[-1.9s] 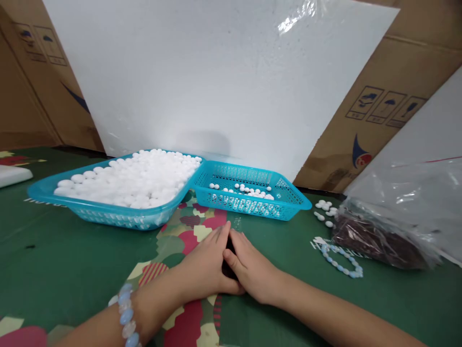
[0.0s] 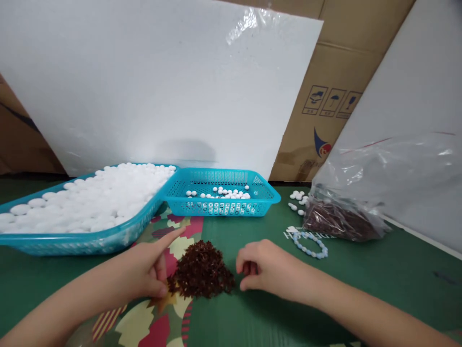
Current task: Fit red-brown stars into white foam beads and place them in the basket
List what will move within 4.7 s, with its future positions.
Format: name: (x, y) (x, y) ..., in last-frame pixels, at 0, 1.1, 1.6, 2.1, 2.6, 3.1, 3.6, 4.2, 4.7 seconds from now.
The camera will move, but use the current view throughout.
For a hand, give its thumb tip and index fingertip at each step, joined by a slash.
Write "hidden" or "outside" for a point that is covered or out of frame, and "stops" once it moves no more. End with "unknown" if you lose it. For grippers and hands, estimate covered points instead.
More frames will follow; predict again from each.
left hand: (163, 288)/(182, 230) (172, 288)/(184, 240) (185, 335)/(195, 234) (199, 314)/(202, 232) (211, 314)/(214, 242) (215, 316)/(215, 249) (218, 314)/(212, 237) stops
right hand: (244, 286)/(240, 281) (230, 298)/(230, 269) (216, 333)/(211, 233) (206, 329)/(196, 229) (203, 332)/(195, 236) (205, 336)/(198, 234) stops

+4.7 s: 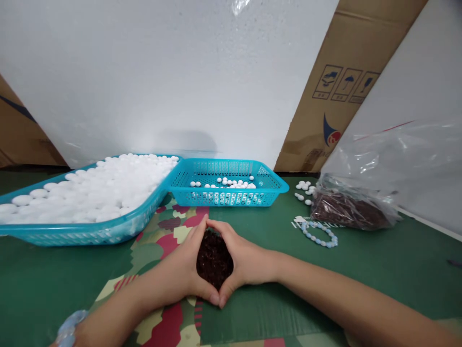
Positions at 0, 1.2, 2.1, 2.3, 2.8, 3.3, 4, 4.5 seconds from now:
left hand: (225, 302)/(217, 227) (194, 313)/(194, 216) (221, 305)/(205, 216) (221, 306)/(206, 217) (220, 309)/(208, 216) (224, 281)/(200, 212) (213, 238)/(199, 211) (200, 217)/(198, 209)
right hand: (216, 324)/(203, 221) (229, 309)/(211, 219) (209, 319)/(202, 223) (208, 320)/(204, 224) (208, 315)/(204, 225) (208, 242)/(214, 208) (222, 207)/(222, 225) (211, 207)/(210, 224)

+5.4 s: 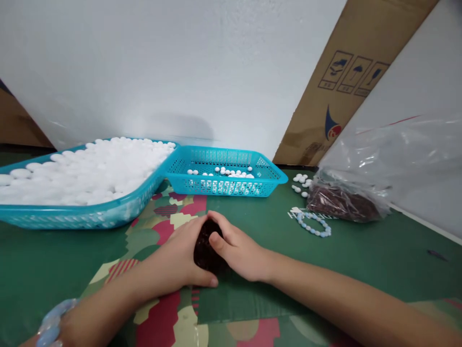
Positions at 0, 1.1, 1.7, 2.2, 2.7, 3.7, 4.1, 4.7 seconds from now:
left hand: (212, 276)/(217, 222) (222, 272)/(218, 214) (228, 290)/(211, 210) (225, 279)/(216, 209) (200, 282)/(195, 199) (169, 271)/(185, 206) (165, 267)/(183, 205) (176, 280)/(192, 205)
right hand: (211, 232)/(205, 213) (203, 227)/(202, 214) (194, 236)/(201, 214) (201, 229)/(201, 209) (209, 215)/(208, 210) (231, 248)/(220, 232) (242, 264)/(223, 239) (232, 285)/(219, 243)

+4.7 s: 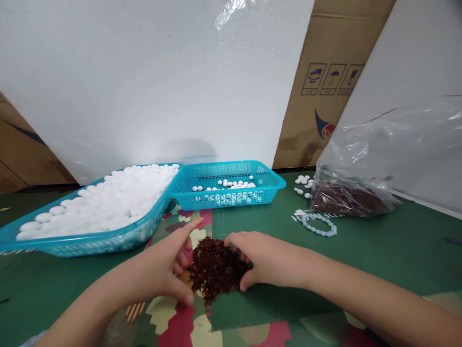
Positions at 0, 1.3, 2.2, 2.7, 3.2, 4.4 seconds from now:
pile of red-brown stars: (216, 267) (222, 263) (227, 256) (228, 258) (228, 263) (228, 263)
left hand: (192, 290)/(200, 220) (231, 282)/(223, 232) (211, 241)/(205, 210) (204, 225)/(197, 239) (176, 280)/(183, 273) (217, 241)/(218, 227)
right hand: (243, 292)/(228, 253) (220, 292)/(208, 244) (239, 246)/(227, 237) (240, 244)/(228, 241) (238, 249)/(231, 252) (234, 220)/(231, 227)

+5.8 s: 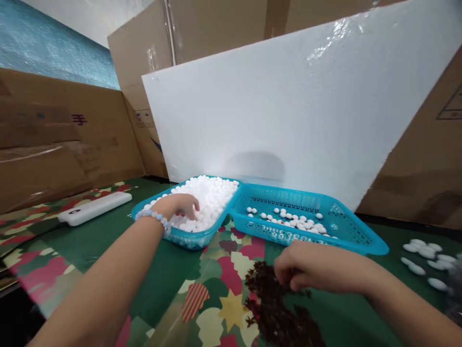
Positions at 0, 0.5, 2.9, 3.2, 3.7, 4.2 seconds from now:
white foam bead: hidden hidden hidden (267, 206) (279, 217) (281, 213)
small red-brown star: hidden hidden hidden (290, 228) (291, 218) (293, 212)
left hand: (199, 213)/(198, 211) (204, 221)/(199, 221) unknown
right hand: (296, 283)/(290, 296) (287, 275)/(287, 283) (287, 244)/(288, 253) (294, 225)/(295, 238) (293, 222)/(296, 231) (297, 217)/(300, 222)

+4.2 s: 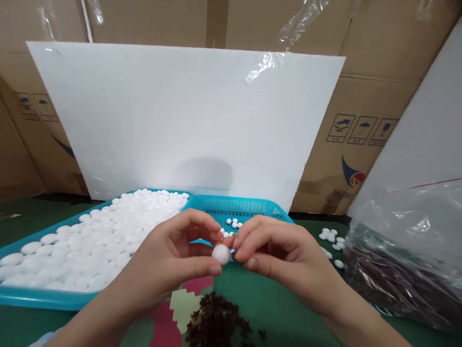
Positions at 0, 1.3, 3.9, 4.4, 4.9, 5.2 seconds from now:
left hand: (222, 265)/(218, 239) (217, 258)/(231, 263) (87, 294)/(102, 283) unknown

